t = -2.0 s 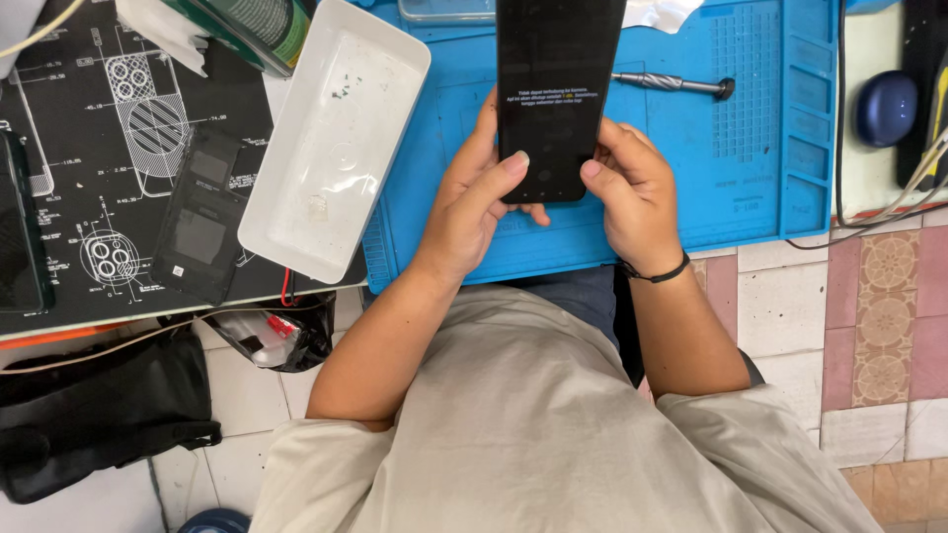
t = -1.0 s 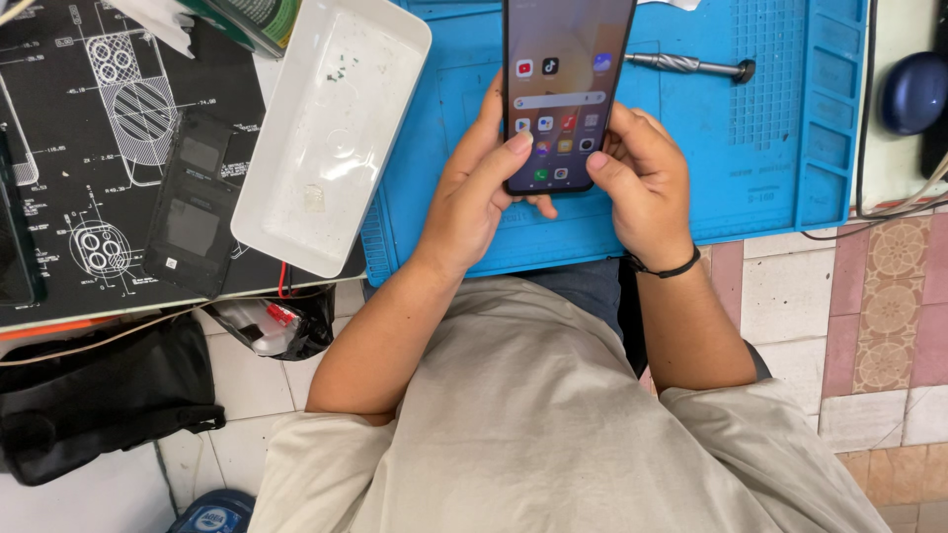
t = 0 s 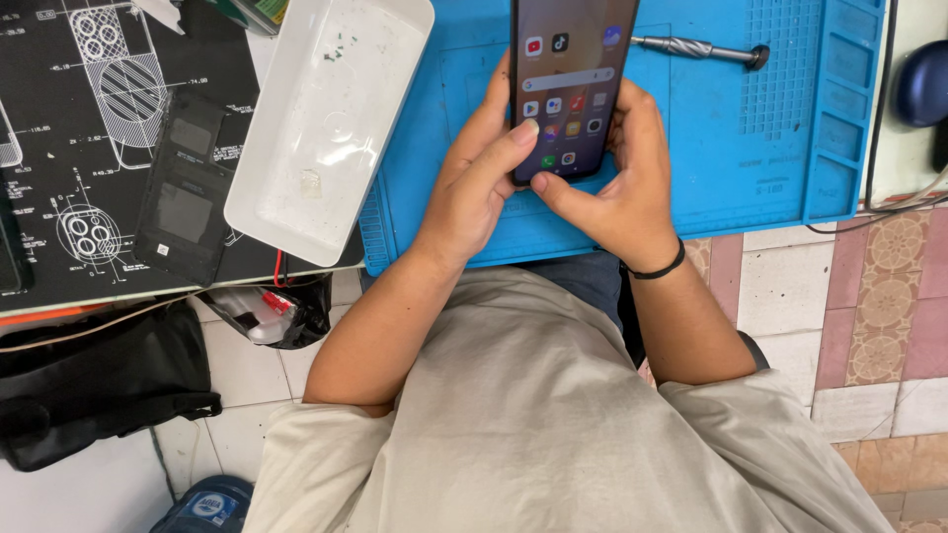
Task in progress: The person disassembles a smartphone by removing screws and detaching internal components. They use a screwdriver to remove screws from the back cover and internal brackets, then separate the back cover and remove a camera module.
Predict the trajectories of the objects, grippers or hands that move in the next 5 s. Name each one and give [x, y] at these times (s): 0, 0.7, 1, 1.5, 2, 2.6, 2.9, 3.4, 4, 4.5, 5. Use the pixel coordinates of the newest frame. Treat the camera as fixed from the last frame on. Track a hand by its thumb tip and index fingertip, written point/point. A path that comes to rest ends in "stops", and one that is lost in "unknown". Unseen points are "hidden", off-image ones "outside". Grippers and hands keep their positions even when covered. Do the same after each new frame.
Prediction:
right hand: [537, 176]/[596, 87] [578, 128]/[597, 111] [580, 138]/[597, 114] [579, 138]/[596, 113] [580, 139]/[594, 115] [583, 148]/[592, 112] [583, 148]/[592, 109] [586, 142]/[592, 113] [585, 141]/[592, 112] [586, 141]/[593, 111] [598, 130]/[595, 116]

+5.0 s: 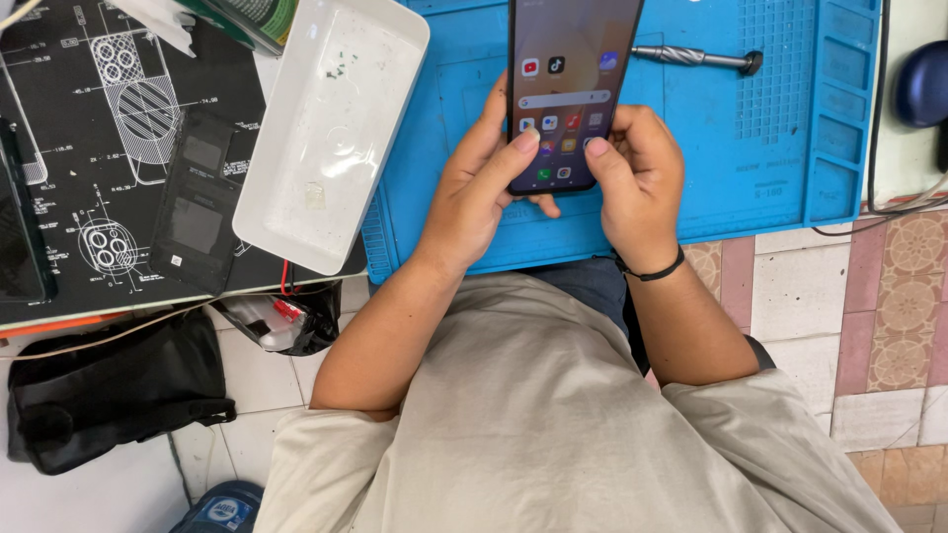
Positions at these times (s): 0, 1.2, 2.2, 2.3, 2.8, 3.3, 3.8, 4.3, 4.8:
right hand: [593, 139]/[589, 124] [584, 163]/[585, 128] [576, 176]/[579, 112] [573, 186]/[576, 112] [568, 182]/[577, 115] [563, 182]/[580, 115] [545, 175]/[582, 109] [599, 107]/[618, 153] [621, 124]/[611, 145]

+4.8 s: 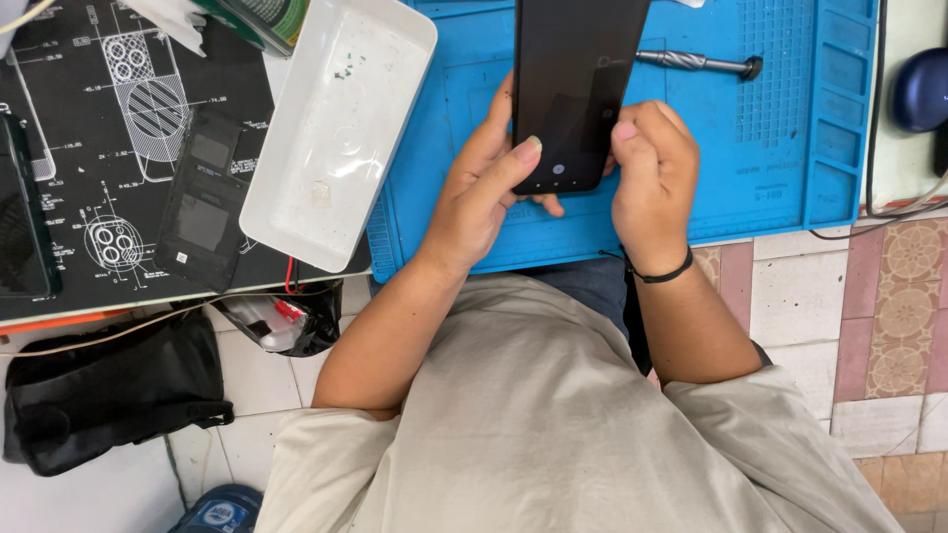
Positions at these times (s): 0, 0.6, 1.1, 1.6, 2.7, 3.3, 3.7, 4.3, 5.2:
black smartphone: [575, 77] [570, 78] [581, 92] [574, 83] [534, 157] [537, 160] [528, 161] [522, 162] [502, 171]
silver precision screwdriver: [695, 61] [695, 61] [695, 61] [695, 61] [673, 52] [602, 138] [560, 138] [542, 140] [499, 167]
left hand: [530, 146]/[526, 64] [528, 143]/[521, 63] [573, 191]/[528, 63] [563, 189]/[509, 64] [492, 220]/[419, 120] [494, 219]/[480, 177] [489, 219]/[474, 180] stops
right hand: [622, 125]/[612, 146] [619, 142]/[597, 124] [654, 113]/[604, 119] [584, 156]/[594, 132] [692, 119]/[673, 95] [627, 141]/[634, 132] [585, 139]/[591, 133] [554, 146]/[573, 141] [509, 181]/[522, 144]

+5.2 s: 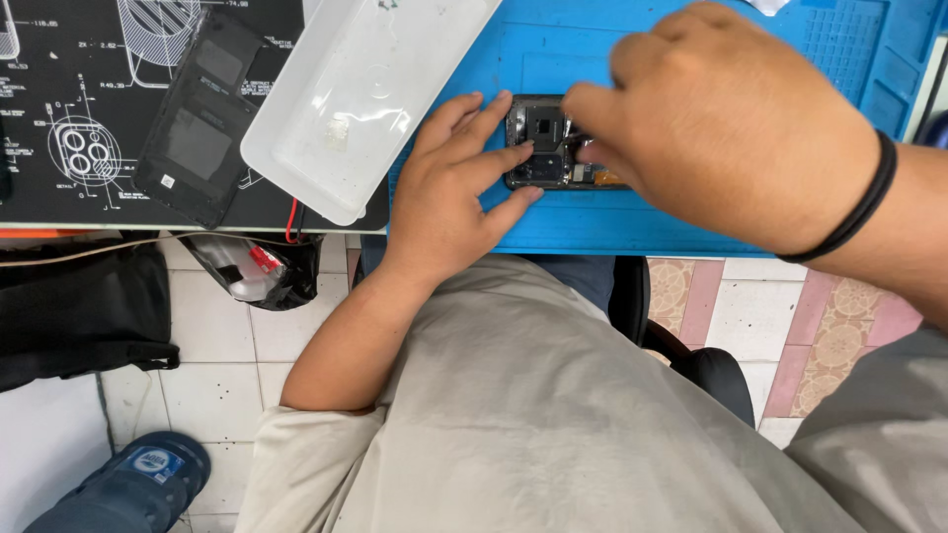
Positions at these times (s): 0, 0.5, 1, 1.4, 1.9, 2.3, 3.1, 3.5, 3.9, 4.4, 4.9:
black smartphone: [570, 145] [570, 141] [566, 137] [611, 138] [599, 134] [594, 142] stops
silver precision screwdriver: [581, 139] [608, 127] [639, 114] [665, 103] [601, 156] [640, 98] [587, 89] [608, 78] [610, 94] [612, 147] [628, 172]
left hand: [535, 192]/[529, 149] [533, 193]/[527, 150] [536, 191]/[529, 145] [541, 180]/[522, 120] [537, 181]/[530, 148] [543, 199]/[502, 77] [537, 197]/[510, 87] [535, 197]/[510, 92] [541, 193]/[511, 108] [527, 174]/[517, 158] [533, 199]/[511, 85]
right hand: [592, 157]/[620, 120] [605, 147]/[617, 98] [595, 162]/[596, 95] [684, 110]/[694, 68] [614, 150]/[628, 142] [658, 93]/[680, 95] [612, 74]/[611, 51] [602, 91]/[616, 46] [637, 101]/[642, 80] [628, 134]/[646, 135] [624, 173]/[642, 166]

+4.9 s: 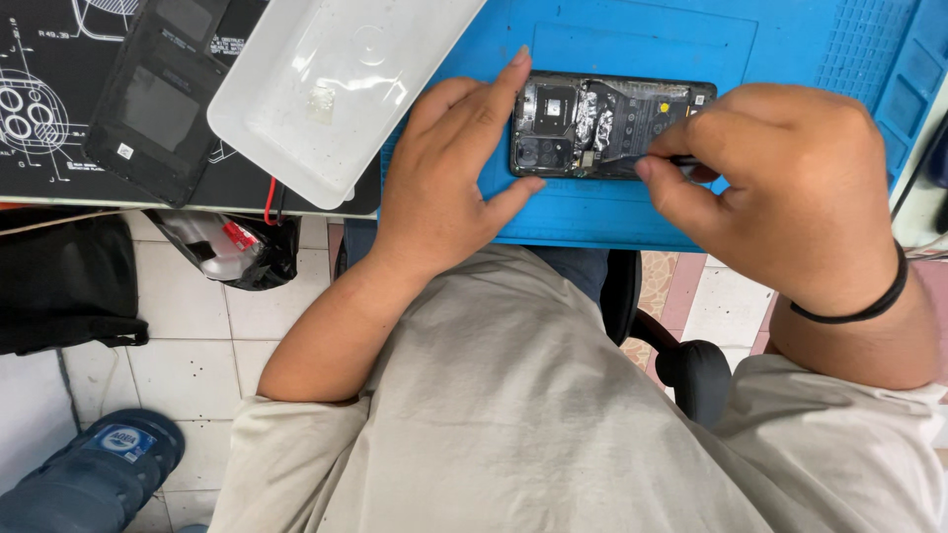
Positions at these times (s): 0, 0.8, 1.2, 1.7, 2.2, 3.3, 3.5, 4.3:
black smartphone: [610, 127] [570, 124] [587, 128] [597, 127] [608, 128] [571, 132] [563, 133] [544, 145]
silver precision screwdriver: [652, 161] hidden hidden [611, 170] [647, 152] [583, 132] [568, 134] hidden
left hand: [538, 185]/[526, 53] [537, 184]/[531, 68] [536, 185]/[533, 79] [534, 189]/[536, 102] [548, 192]/[543, 128] [534, 188]/[514, 72] [531, 189]/[517, 67] [530, 183]/[489, 58]
right hand: [647, 163]/[669, 155] [602, 178]/[601, 132] [616, 192]/[612, 135] [617, 190]/[626, 143] [669, 162]/[680, 131] [590, 142]/[615, 129] [582, 145]/[614, 135] [565, 130]/[565, 98]

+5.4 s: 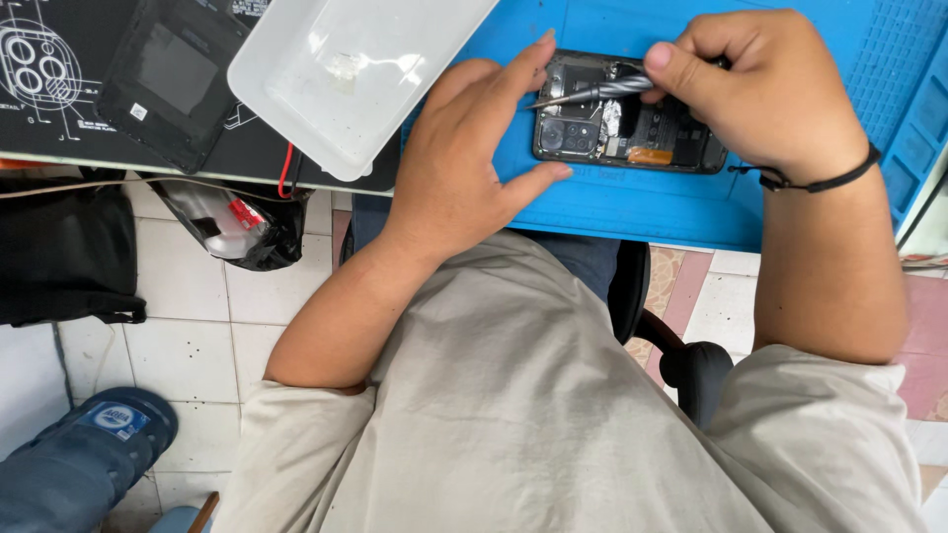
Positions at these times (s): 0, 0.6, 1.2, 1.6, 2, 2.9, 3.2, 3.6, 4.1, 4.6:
black smartphone: [630, 114] [624, 111] [585, 101] [570, 86] [580, 84] [604, 114] [637, 114] [645, 113] stops
silver precision screwdriver: [622, 87] [636, 128] hidden hidden hidden [609, 136] [666, 123] [725, 47] [827, 118] hidden
left hand: [566, 174]/[545, 44] [557, 176]/[541, 33] [551, 173]/[545, 38] [551, 169]/[546, 35] [549, 170]/[541, 36] [557, 176]/[557, 55] [562, 157]/[560, 131] [580, 159]/[552, 29] [566, 171]/[554, 33] [566, 173]/[552, 35]
right hand: [654, 58]/[659, 90] [647, 131]/[681, 113] [591, 175]/[647, 168] [585, 152]/[571, 128] [581, 168]/[566, 107] [645, 164]/[647, 130] [691, 114]/[696, 102] [749, 57]/[762, 46] [859, 130]/[874, 119] unknown

